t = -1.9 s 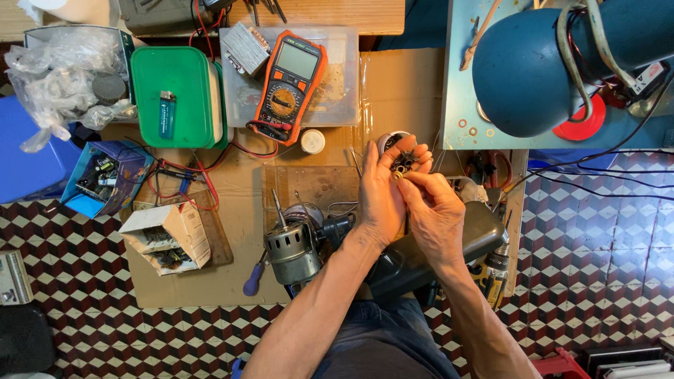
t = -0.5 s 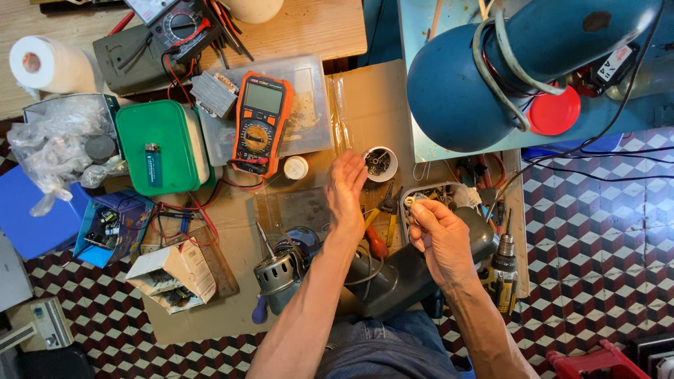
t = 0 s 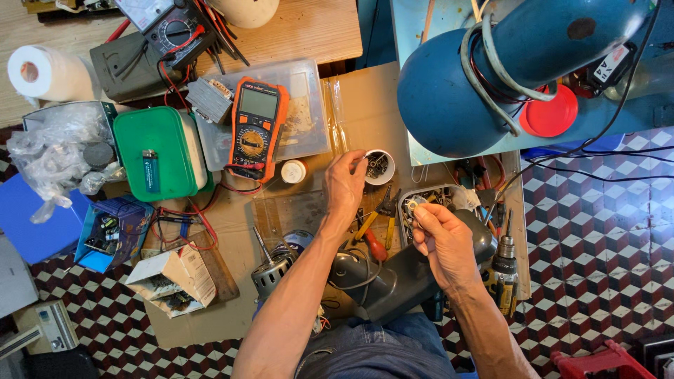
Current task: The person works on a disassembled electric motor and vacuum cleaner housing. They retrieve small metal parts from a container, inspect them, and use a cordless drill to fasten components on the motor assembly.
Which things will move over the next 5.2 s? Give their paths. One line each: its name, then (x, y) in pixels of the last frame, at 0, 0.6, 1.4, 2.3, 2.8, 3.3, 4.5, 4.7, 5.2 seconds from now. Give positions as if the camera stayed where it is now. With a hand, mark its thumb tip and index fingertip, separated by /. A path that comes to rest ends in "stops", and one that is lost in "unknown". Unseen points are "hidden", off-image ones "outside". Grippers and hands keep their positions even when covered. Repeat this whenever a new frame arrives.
small brass bushing: (412, 205) (409, 203) (399, 183) (393, 181) (396, 180) (395, 180) (399, 195) (405, 191) (418, 178)
left hand: (365, 161)/(361, 152) (373, 165)/(372, 160) (386, 184)/(403, 169) (379, 179)/(395, 174) (385, 184)/(400, 175) (384, 181)/(399, 172) (369, 163)/(370, 155) (379, 182)/(381, 170) (411, 189)/(410, 176)
right hand: (424, 211)/(415, 210) (421, 208)/(413, 207) (410, 195)/(413, 182) (407, 189)/(407, 179) (400, 188)/(403, 182) (404, 178)/(402, 173) (415, 181)/(401, 176) (432, 186)/(416, 172) (431, 180)/(421, 164)

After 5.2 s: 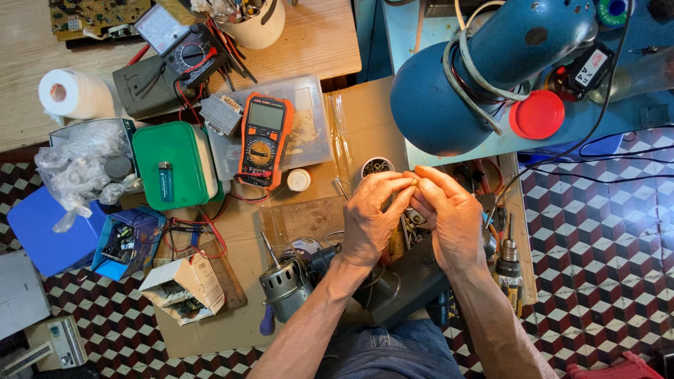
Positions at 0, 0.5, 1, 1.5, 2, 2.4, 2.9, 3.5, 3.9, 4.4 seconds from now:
small brass bushing: (417, 181) (420, 178) (417, 178) (419, 182) (420, 189) (419, 184) (414, 184) (359, 206) (346, 242) (275, 275)
left hand: (410, 191)/(409, 179) (417, 192)/(412, 178) (416, 192)/(411, 177) (413, 198)/(411, 183) (420, 201)/(410, 189) (416, 192)/(416, 176) (409, 191)/(410, 178) (352, 211)/(358, 207) (338, 245)/(342, 235) (268, 283)/(275, 282)
right hand: (430, 183)/(420, 169) (433, 181)/(421, 169) (435, 181)/(424, 167) (431, 182)/(419, 175) (430, 191)/(419, 183) (434, 185)/(423, 177) (422, 188)/(419, 179) (476, 220)/(455, 224) (543, 302)/(535, 291) (489, 233)/(481, 233)

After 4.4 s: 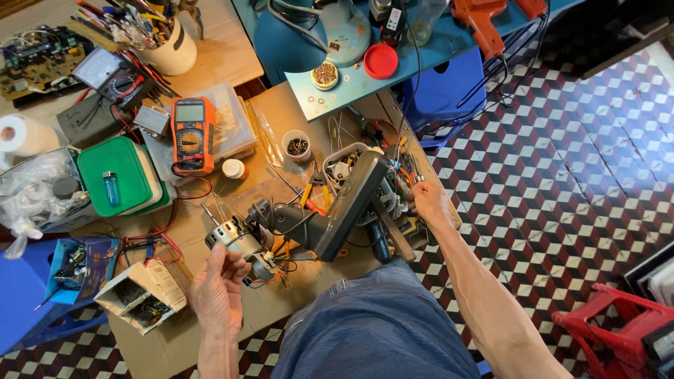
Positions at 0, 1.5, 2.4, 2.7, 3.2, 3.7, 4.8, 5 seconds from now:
small brass bushing: (222, 244) (268, 195) (289, 232) (299, 265) (311, 298) hidden (340, 120) (334, 120)
left hand: (216, 251)/(225, 252) (266, 198)/(263, 191) (291, 239)/(283, 232) (303, 274)/(299, 266) (316, 306)/(310, 298) (338, 240)/(336, 233) (334, 124)/(333, 116) (334, 125)/(333, 117)
right hand: (413, 186)/(408, 190) (390, 150)/(390, 147) (408, 199)/(403, 197) (412, 188)/(409, 192) (392, 192)/(395, 186) (443, 191)/(431, 178) (354, 103)/(360, 92) (352, 109)/(355, 98)

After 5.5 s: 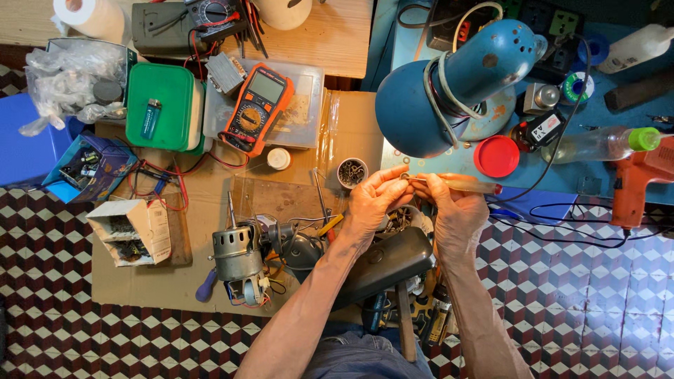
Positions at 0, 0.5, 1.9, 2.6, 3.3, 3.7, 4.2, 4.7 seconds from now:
small brass bushing: (405, 176) (404, 179) (404, 181) (375, 178) (349, 176) (359, 174) hidden hidden
wooden-handled round file: (455, 184) (453, 184) (450, 191) (466, 237) (470, 250) stops
left hand: (401, 182)/(405, 168) (400, 185)/(406, 172) (397, 183)/(404, 175) (344, 177)/(345, 176) (343, 170)/(350, 169) (348, 166)/(360, 168) (364, 175)/(365, 172) (407, 174)/(405, 154)
right hand: (435, 178)/(435, 174) (437, 178)/(435, 174) (446, 183)/(437, 180) (462, 229)/(454, 223) (466, 244)/(460, 237) (463, 243)/(457, 236) (458, 242)/(449, 237) (460, 244)/(450, 239)

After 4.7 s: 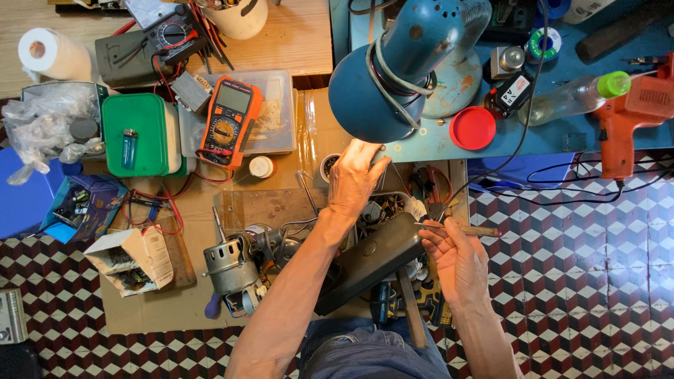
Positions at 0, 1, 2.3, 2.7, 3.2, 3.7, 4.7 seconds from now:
wooden-handled round file: (459, 228) (461, 240) (451, 170) (464, 144) (478, 105) (450, 125) (450, 125)
left hand: (388, 161)/(382, 141) (381, 164)/(379, 158) (321, 184)/(322, 183) (198, 256)/(199, 245) (225, 252)/(205, 247) (250, 265)/(227, 249) (265, 242)/(246, 226)
right hand: (453, 223)/(444, 220) (458, 228)/(446, 225) (440, 163)/(440, 170) (464, 152)/(474, 141) (474, 121)/(478, 116) (465, 234)/(475, 216) (403, 327)/(414, 309)

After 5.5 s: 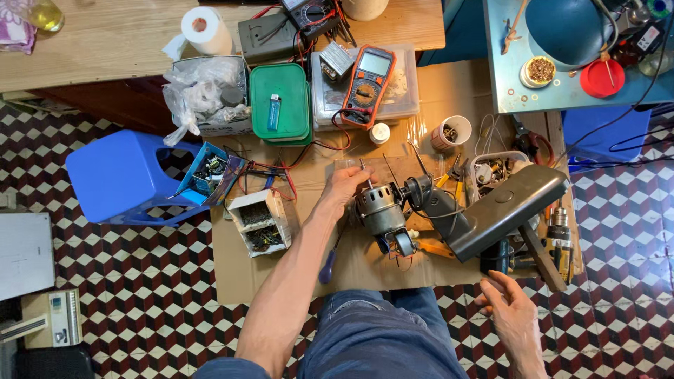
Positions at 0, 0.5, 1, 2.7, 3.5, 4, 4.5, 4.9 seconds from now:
black power cord with plug: (621, 116) (621, 116) (621, 116) (621, 116) (621, 116) (541, 135) (558, 152) (558, 152)
left hand: (368, 171)/(371, 179) (365, 167)/(369, 173) (365, 172)/(358, 181) (330, 238)/(313, 237) (359, 168)/(360, 174) (364, 166)/(362, 174) (361, 164)/(357, 170) (352, 166)/(348, 174)

